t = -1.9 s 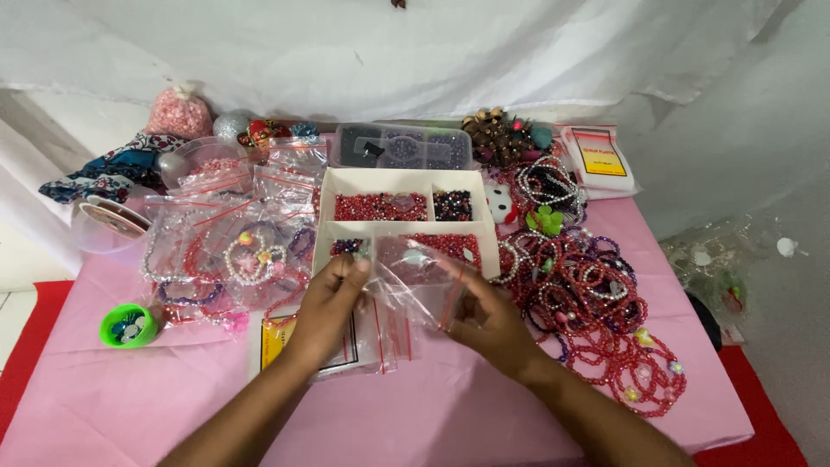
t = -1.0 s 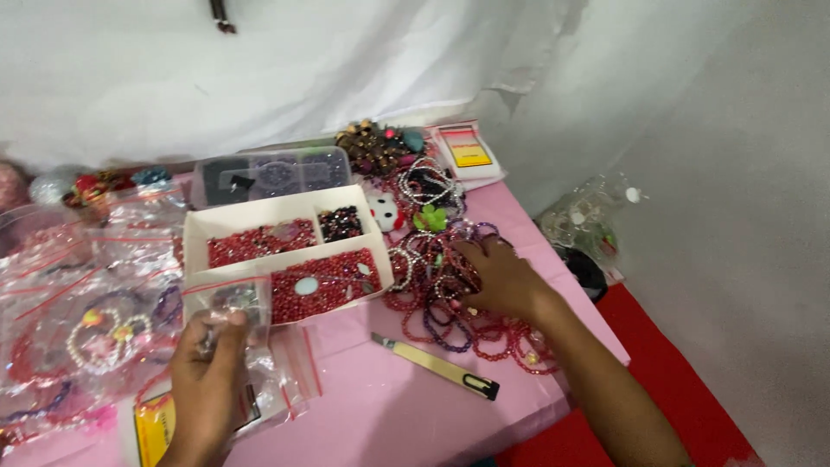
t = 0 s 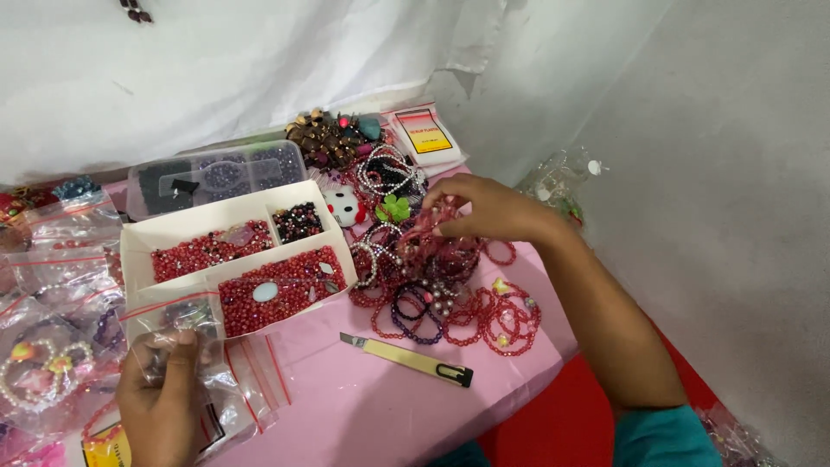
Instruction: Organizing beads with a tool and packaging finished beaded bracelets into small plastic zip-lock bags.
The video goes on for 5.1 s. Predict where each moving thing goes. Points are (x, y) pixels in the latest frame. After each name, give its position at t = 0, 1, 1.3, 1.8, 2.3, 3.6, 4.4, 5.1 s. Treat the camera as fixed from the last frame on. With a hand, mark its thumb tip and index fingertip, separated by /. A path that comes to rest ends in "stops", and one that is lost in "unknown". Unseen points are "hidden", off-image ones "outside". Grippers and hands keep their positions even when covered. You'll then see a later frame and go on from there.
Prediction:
small clear zip-lock bag: (178, 335) (182, 334) (183, 332) (211, 333) (245, 353) (239, 346) (233, 352) (253, 396)
long red beaded loop: hidden hidden (457, 237) (470, 164) (382, 249) (279, 307) (268, 319) (342, 292)
left hand: (186, 336)/(186, 345) (193, 336)/(195, 344) (194, 335)/(196, 343) (221, 340)/(221, 341) (253, 351)/(205, 327) (169, 357)/(202, 334) (161, 348)/(186, 331) (256, 364)/(230, 339)
right hand: (441, 231)/(423, 213) (460, 230)/(447, 221) (458, 217)/(461, 220) (489, 105)/(492, 106) (377, 202)/(377, 211) (374, 237)/(350, 243) (366, 253)/(340, 264) (349, 262)/(311, 241)

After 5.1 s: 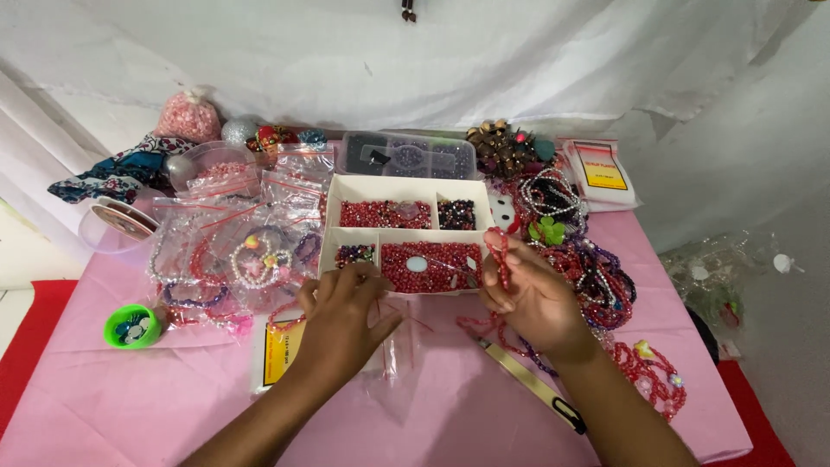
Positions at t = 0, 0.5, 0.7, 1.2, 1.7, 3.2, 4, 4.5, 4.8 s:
small clear zip-lock bag: (389, 344) (404, 352) (403, 359) (392, 349) (410, 334) (397, 344) (394, 352) stops
long red beaded loop: (497, 285) (487, 299) (482, 301) (473, 326) (460, 333) (404, 331) (395, 349) (396, 350) (393, 359)
left hand: (400, 318)/(386, 289) (400, 337)/(372, 330) (401, 328)/(396, 320) (409, 327)/(397, 300) (411, 320)/(398, 303) (407, 317)/(415, 310) (408, 326)/(414, 319) (415, 323)/(422, 307) (422, 324)/(427, 315)
right hand: (514, 261)/(484, 231) (494, 267)/(469, 248) (482, 270)/(474, 263) (461, 288)/(447, 291) (438, 313)/(432, 313) (428, 322)/(416, 295) (433, 316)/(418, 301) (436, 304)/(427, 300) (427, 314)/(412, 308)

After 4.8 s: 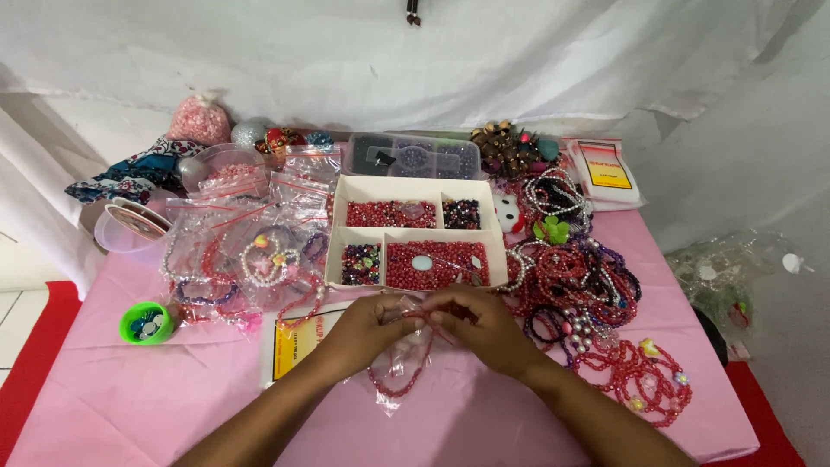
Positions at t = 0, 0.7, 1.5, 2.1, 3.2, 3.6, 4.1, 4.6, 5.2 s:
small clear zip-lock bag: (401, 353) (395, 353) (402, 355) (408, 346) (406, 341) (410, 346) (423, 339) (421, 364) (421, 355)
long red beaded loop: (401, 357) (393, 362) (402, 362) (406, 356) (404, 355) (406, 361) (421, 350) (418, 377) (415, 371)
left hand: (429, 323)/(434, 314) (426, 326)/(431, 319) (429, 321)/(433, 307) (422, 313)/(429, 301) (417, 308)/(427, 293) (418, 312)/(426, 287) (406, 300)/(410, 297) (421, 316)/(425, 314) (419, 306)/(421, 307)
right hand: (433, 313)/(419, 307) (443, 305)/(430, 301) (443, 305)/(436, 296) (458, 291)/(446, 289) (441, 310)/(426, 296) (434, 321)/(418, 308) (443, 308)/(442, 301) (434, 320)/(428, 318) (433, 318)/(430, 319)

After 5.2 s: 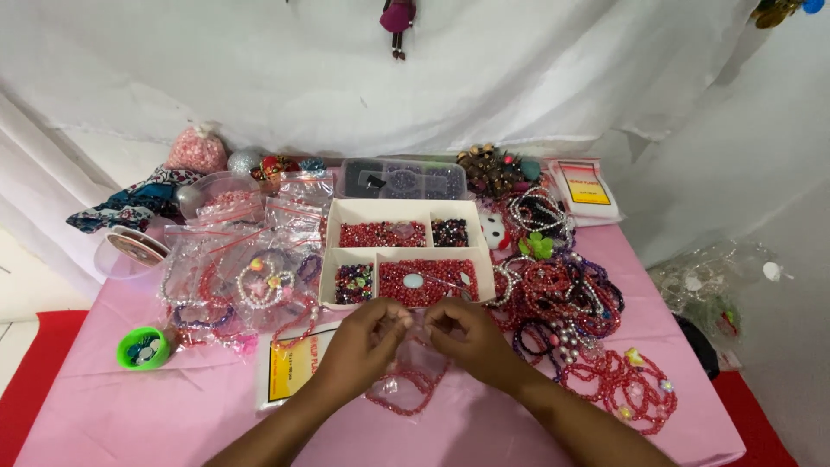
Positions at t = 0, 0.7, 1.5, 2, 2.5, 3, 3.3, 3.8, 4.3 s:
small clear zip-lock bag: (410, 367) (395, 337) (281, 250) (308, 254) (253, 275) stops
long red beaded loop: (405, 383) (391, 346) (284, 256) (304, 258) (284, 267) (257, 279) stops
left hand: (408, 320)/(410, 321) (375, 294)/(378, 298) (298, 238)/(241, 204) (346, 242)/(328, 213) (303, 266)/(279, 229) (400, 332)/(409, 323) (397, 326)/(407, 319) (390, 328)/(395, 319) (406, 356)/(405, 332)
right hand: (421, 331)/(418, 332) (439, 310)/(438, 316) (486, 301)/(476, 301) (507, 299)/(498, 302) (439, 312)/(432, 303) (407, 388)/(394, 346) (415, 377)/(396, 340) (406, 373)/(392, 339) (423, 333)/(416, 334)

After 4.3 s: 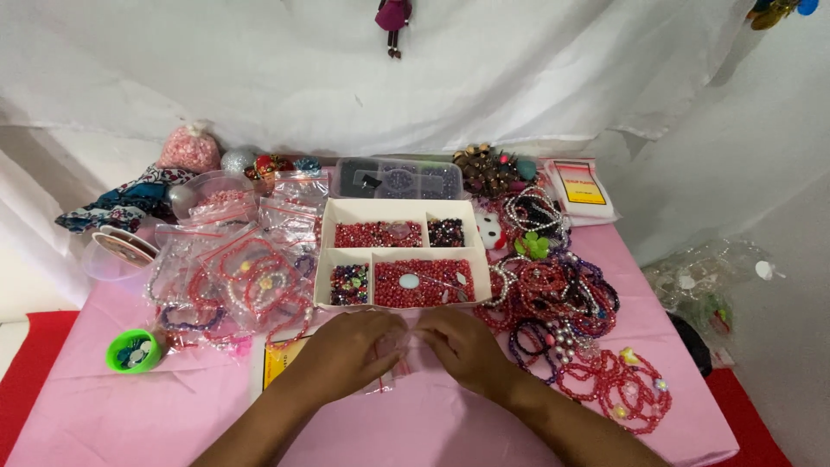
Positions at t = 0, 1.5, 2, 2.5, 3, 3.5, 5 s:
small clear zip-lock bag: (403, 350) (403, 352) (398, 357) (409, 340) (414, 304) (407, 315) (405, 314)
left hand: (404, 354)/(404, 331) (393, 352)/(401, 343) (394, 338)/(398, 338) (387, 317)/(382, 293) (432, 377)/(404, 370) (411, 346)/(409, 353) (375, 302)/(369, 272)
right hand: (421, 331)/(415, 332) (412, 342)/(406, 345) (418, 320)/(414, 313) (429, 319)/(424, 322) (418, 345)/(434, 355) (417, 336)/(424, 347) (434, 328)/(410, 313)

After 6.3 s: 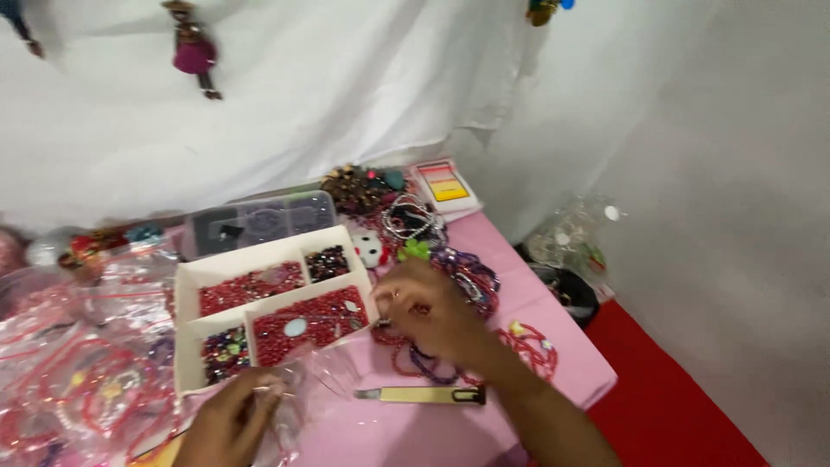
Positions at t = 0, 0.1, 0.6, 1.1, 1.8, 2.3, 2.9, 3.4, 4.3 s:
bunch of red and purple beaded bracelets: (456, 288) (456, 288) (430, 290) (487, 259) (433, 298) (434, 299) (425, 300) (428, 316) (428, 316)
small clear zip-lock bag: (311, 383) (295, 368) (285, 373) (286, 373) (287, 372) (286, 373) (289, 378) (297, 379) (290, 414)
red beaded bracelet: hidden hidden hidden hidden hidden hidden hidden (437, 297) (302, 362)
left hand: (277, 393)/(285, 382) (264, 391)/(265, 372) (260, 386)/(255, 377) (262, 393)/(258, 384) (262, 394)/(258, 385) (264, 394)/(262, 384) (266, 392)/(264, 384) (271, 402)/(268, 378) (272, 398)/(279, 408)
right hand: (380, 306)/(373, 302) (408, 301)/(408, 258) (432, 298)/(428, 271) (481, 256)/(472, 227) (467, 262)/(464, 255) (471, 288)/(478, 299) (459, 258)/(456, 258) (445, 293)/(451, 302) (335, 330)/(328, 340)

